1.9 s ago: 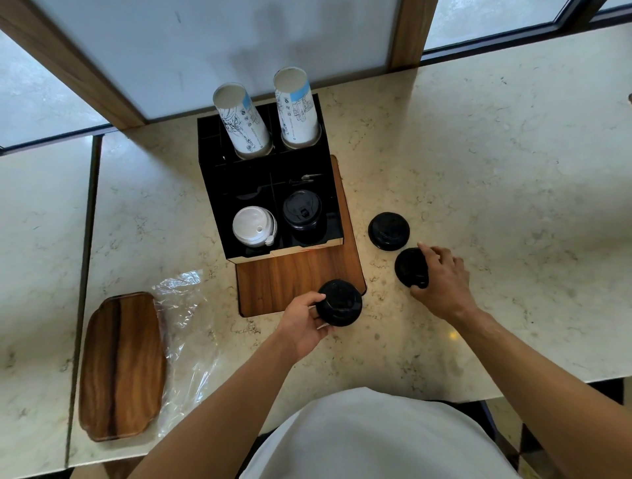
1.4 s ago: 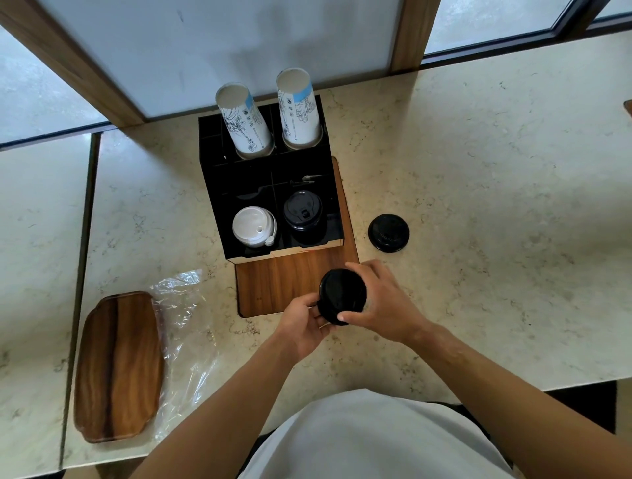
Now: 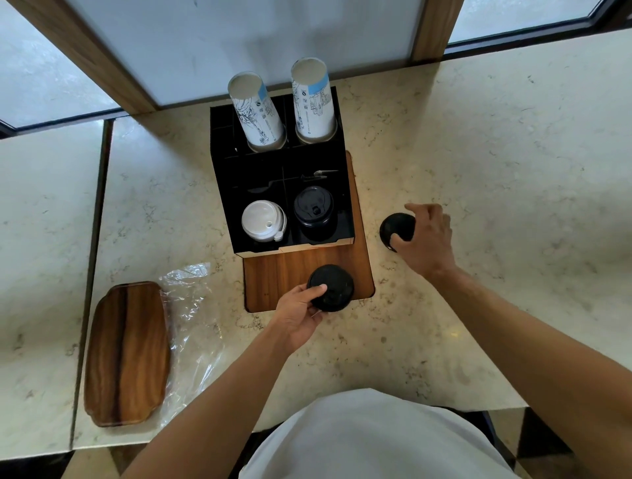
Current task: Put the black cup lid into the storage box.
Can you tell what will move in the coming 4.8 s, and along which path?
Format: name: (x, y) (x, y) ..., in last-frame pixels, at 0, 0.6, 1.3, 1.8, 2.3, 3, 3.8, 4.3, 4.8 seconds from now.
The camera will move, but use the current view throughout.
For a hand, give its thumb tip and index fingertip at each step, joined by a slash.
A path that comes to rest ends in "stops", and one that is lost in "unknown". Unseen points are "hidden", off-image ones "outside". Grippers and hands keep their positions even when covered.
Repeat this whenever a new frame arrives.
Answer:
black cup lid: (399, 231) (377, 240) (332, 296) (323, 284) (325, 281) (325, 272) (309, 197) stops
left hand: (327, 288)/(322, 284) (319, 281)/(327, 281) (310, 281)/(326, 292) (318, 285)/(319, 283) (313, 282)/(320, 282) (307, 280)/(305, 274) (294, 209)/(293, 210) (295, 212)/(297, 213) (298, 216)/(298, 217)
right hand: (391, 240)/(407, 208) (366, 261)/(384, 219) (332, 319)/(331, 260) (338, 274)/(342, 265) (339, 270)/(338, 268) (338, 267)/(339, 255) (329, 188)/(332, 181) (325, 188)/(329, 179) (324, 195)/(328, 193)

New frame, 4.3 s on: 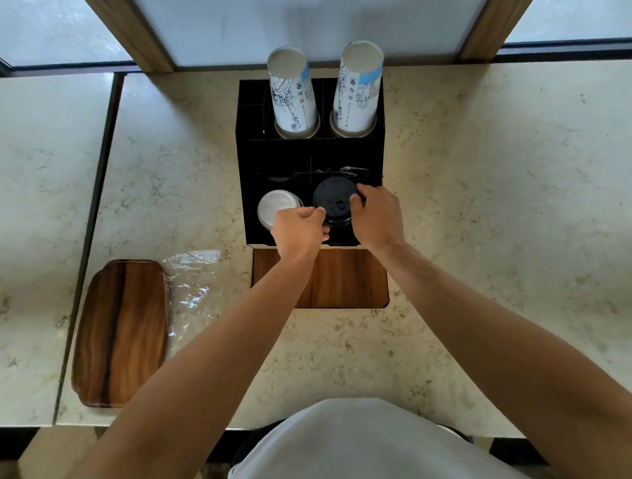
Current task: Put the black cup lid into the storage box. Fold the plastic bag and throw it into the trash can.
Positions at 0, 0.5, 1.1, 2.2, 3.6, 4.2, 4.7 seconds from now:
clear plastic bag: (192, 304) (192, 304) (192, 304) (192, 304) (208, 329) (281, 306) (321, 287)
left hand: (319, 210)/(321, 211) (321, 214)/(320, 215) (319, 220)/(320, 222) (294, 243)/(301, 248) (190, 370)/(179, 364) (255, 326)/(257, 327) (293, 305)/(299, 313)
right hand: (357, 190)/(361, 180) (353, 196)/(356, 194) (354, 201)/(356, 201) (360, 238)/(358, 233) (224, 357)/(233, 333) (297, 325)/(299, 320) (337, 313)/(336, 315)

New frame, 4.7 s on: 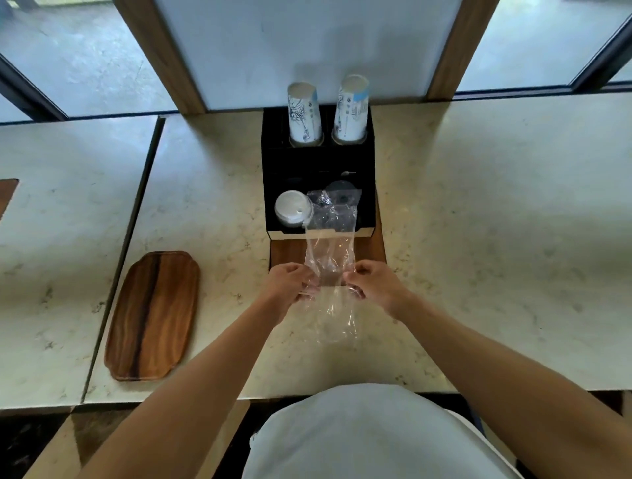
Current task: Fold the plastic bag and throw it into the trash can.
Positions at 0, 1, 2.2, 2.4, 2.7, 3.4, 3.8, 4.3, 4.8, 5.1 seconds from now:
clear plastic bag: (331, 265) (337, 241) (328, 272) (328, 272) (329, 261) (335, 295) (341, 308) (329, 277) (331, 281) (330, 283)
left hand: (307, 275)/(314, 281) (317, 293)/(323, 273) (311, 275)/(317, 276) (307, 276)/(315, 269) (312, 275)/(317, 259) (327, 284)/(329, 287) (335, 319)/(342, 310) (335, 290)/(327, 278) (334, 289)/(328, 279) (337, 289)/(324, 283)
right hand: (346, 276)/(345, 279) (361, 280)/(350, 262) (343, 267)/(341, 271) (347, 266)/(341, 270) (354, 266)/(342, 252) (348, 274)/(355, 279) (339, 277)/(331, 273) (338, 279)/(330, 277) (336, 281)/(340, 270) (332, 285)/(342, 286)

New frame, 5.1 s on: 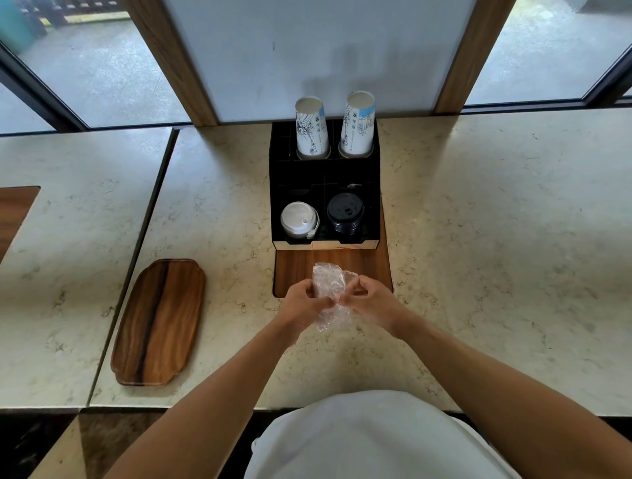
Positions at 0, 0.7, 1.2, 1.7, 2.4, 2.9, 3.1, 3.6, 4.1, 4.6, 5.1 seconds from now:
clear plastic bag: (333, 294) (338, 296) (338, 293) (336, 296) (336, 304) (348, 309) (366, 317) (447, 411) outside outside (456, 461)
left hand: (339, 302)/(327, 295) (332, 303)/(336, 291) (325, 307)/(335, 291) (319, 290)/(331, 298) (331, 299)/(324, 291) (339, 311)/(341, 315) (356, 320)/(356, 322) (438, 402)/(433, 395) outside outside (456, 444)/(455, 444)
right hand: (334, 297)/(344, 298) (343, 297)/(352, 296) (348, 295)/(345, 294) (359, 282)/(347, 288) (338, 299)/(342, 285) (355, 306)/(356, 294) (373, 319)/(373, 310) (454, 420)/(464, 408) outside outside (458, 464)/(460, 468)

